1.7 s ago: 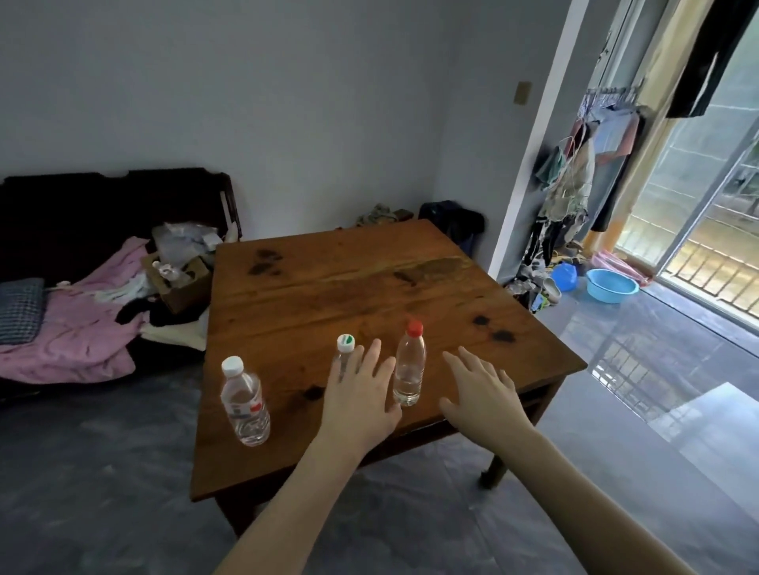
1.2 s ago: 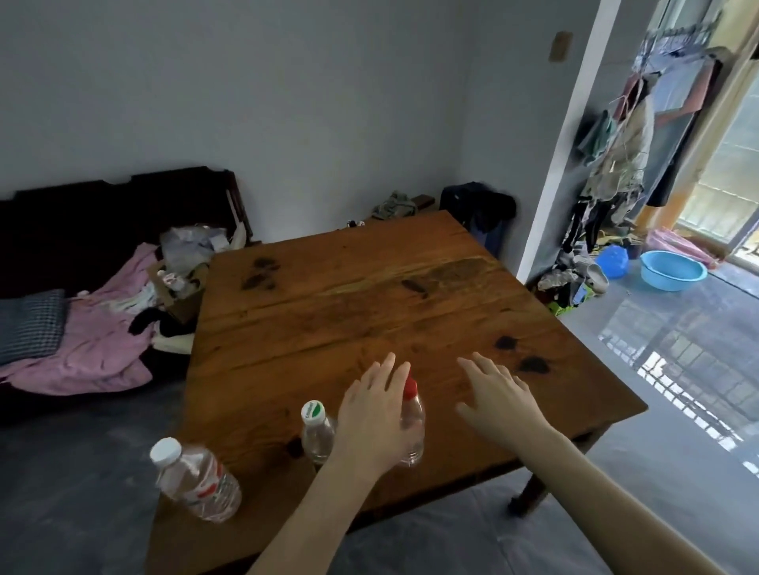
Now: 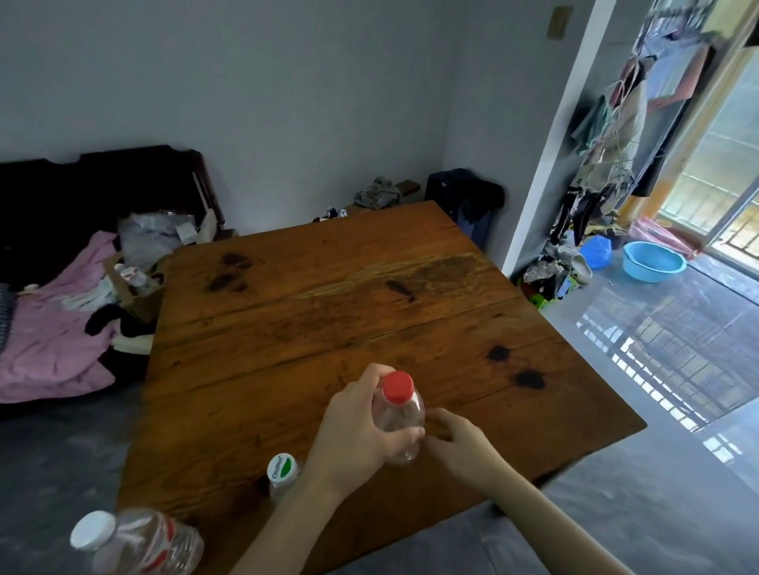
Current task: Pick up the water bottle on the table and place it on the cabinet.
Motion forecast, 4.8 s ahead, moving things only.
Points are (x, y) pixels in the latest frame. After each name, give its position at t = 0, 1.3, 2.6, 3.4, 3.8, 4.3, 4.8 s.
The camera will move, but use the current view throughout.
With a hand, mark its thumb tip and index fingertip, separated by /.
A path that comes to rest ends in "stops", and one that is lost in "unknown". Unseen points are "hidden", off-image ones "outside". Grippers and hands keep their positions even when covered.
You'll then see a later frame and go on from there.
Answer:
clear bottle with red cap: (398, 417) (543, 372) hidden hidden hidden hidden hidden
left hand: (428, 437)/(409, 385) (593, 396)/(587, 333) unknown
right hand: (420, 439)/(418, 417) (561, 420)/(521, 421) unknown

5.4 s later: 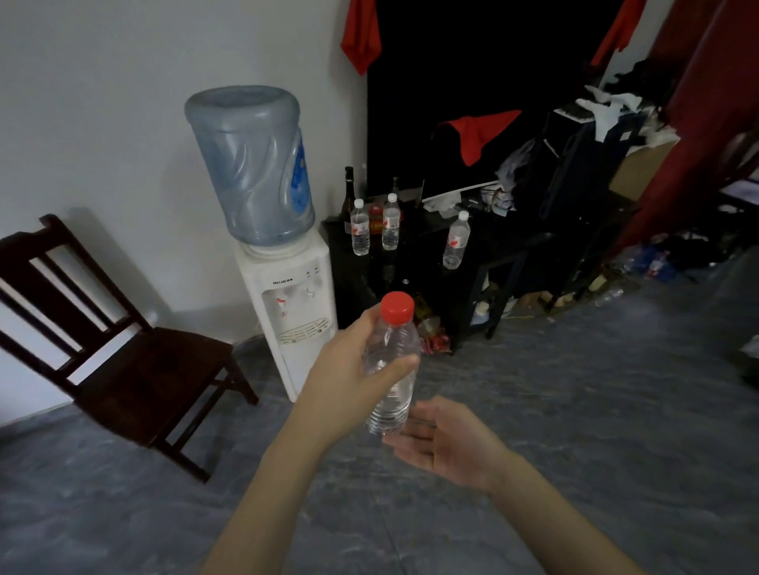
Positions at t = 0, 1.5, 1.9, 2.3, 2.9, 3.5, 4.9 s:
clear bottle with red cap: (393, 364) (409, 227) (411, 198) (419, 189) (429, 224) (423, 238) hidden
left hand: (412, 358)/(400, 306) (422, 178)/(415, 171) (415, 149)/(412, 145) (419, 148)/(416, 139) (432, 187)/(425, 180) (429, 203)/(421, 196) (373, 190)/(363, 170)
right hand: (415, 412)/(389, 418) (420, 228)/(407, 239) (421, 197)/(411, 211) (423, 183)/(417, 196) (428, 218)/(424, 224) (430, 223)/(426, 229) (404, 162)/(398, 148)

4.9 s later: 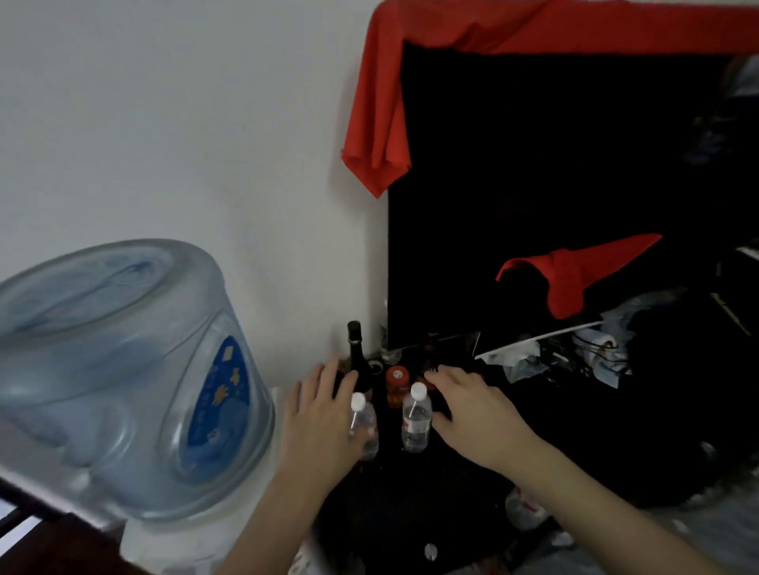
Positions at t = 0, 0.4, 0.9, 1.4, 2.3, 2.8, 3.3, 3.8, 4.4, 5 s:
left hand: (362, 452)/(350, 396) (309, 535)/(296, 461) outside unknown
right hand: (432, 407)/(423, 362) (392, 527)/(388, 449) outside unknown

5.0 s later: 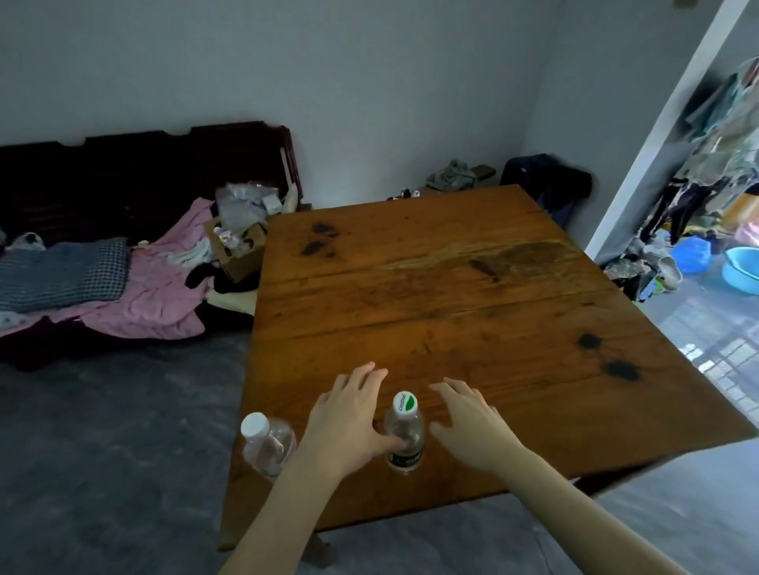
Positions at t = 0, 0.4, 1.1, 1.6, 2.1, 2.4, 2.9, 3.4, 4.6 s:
water bottle with green label and white-green cap: (404, 433) (407, 431) (405, 414) (421, 371) (489, 368) (591, 381) outside outside hidden
left hand: (408, 436)/(386, 359) (421, 455)/(416, 391) (428, 429)/(418, 378) (441, 379)/(432, 326) (524, 380)/(517, 321) (633, 404)/(633, 330) outside outside unknown
right hand: (431, 424)/(427, 379) (429, 427)/(430, 390) (443, 433)/(436, 427) (454, 406)/(428, 416) (513, 402)/(477, 414) (605, 419)/(560, 431) outside/(703, 462) outside unknown

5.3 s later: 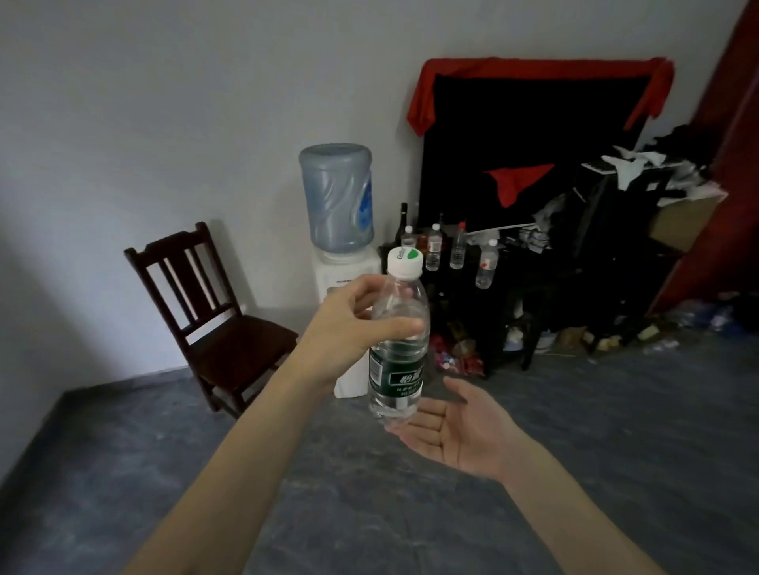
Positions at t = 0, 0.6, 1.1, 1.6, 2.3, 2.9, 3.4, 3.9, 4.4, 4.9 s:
water bottle with green label and white-green cap: (398, 338) (476, 241) (427, 188) (402, 174) (426, 158) (427, 176) (425, 199) (430, 223) (439, 233) (446, 233)
left hand: (422, 329)/(403, 289) (474, 257)/(455, 235) (438, 200)/(429, 188) (414, 192)/(407, 180) (430, 182)/(425, 172) (431, 198)/(429, 190) (431, 212)/(431, 204) (436, 236)/(434, 230) (444, 248)/(441, 242) (450, 250)/(448, 243)
right hand: (439, 379)/(397, 409) (472, 311)/(440, 338) (444, 248)/(419, 269) (422, 224)/(403, 247) (433, 210)/(419, 225) (439, 226)/(427, 235) (439, 241)/(429, 249) (442, 259)/(436, 264) (448, 265)/(442, 273) (452, 265)/(447, 268)

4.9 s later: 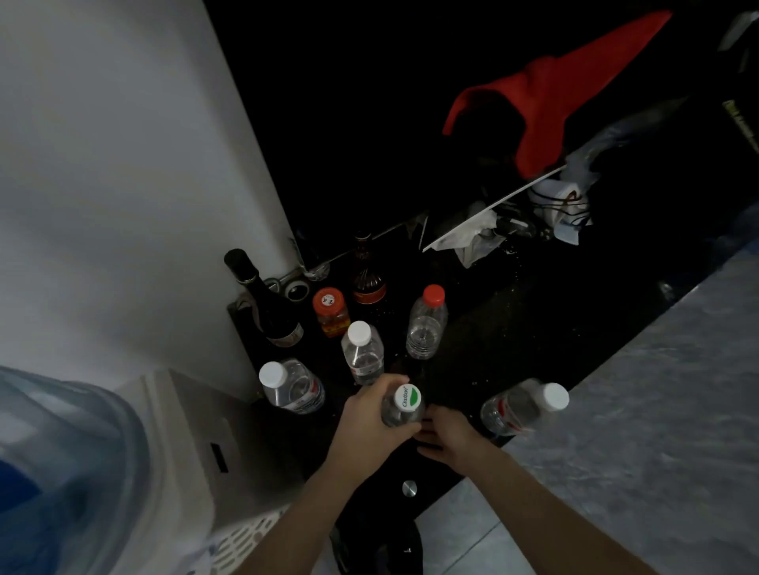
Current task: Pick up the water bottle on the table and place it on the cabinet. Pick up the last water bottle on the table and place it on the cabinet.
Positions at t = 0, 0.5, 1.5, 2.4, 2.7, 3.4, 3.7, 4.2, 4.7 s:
water bottle with green label and white-green cap: (403, 407) (400, 412) hidden outside hidden hidden hidden hidden hidden
left hand: (418, 428)/(407, 383) (405, 424)/(401, 367) outside/(170, 476) unknown
right hand: (423, 408)/(408, 414) (425, 424)/(418, 415) (311, 536)/(300, 433) unknown

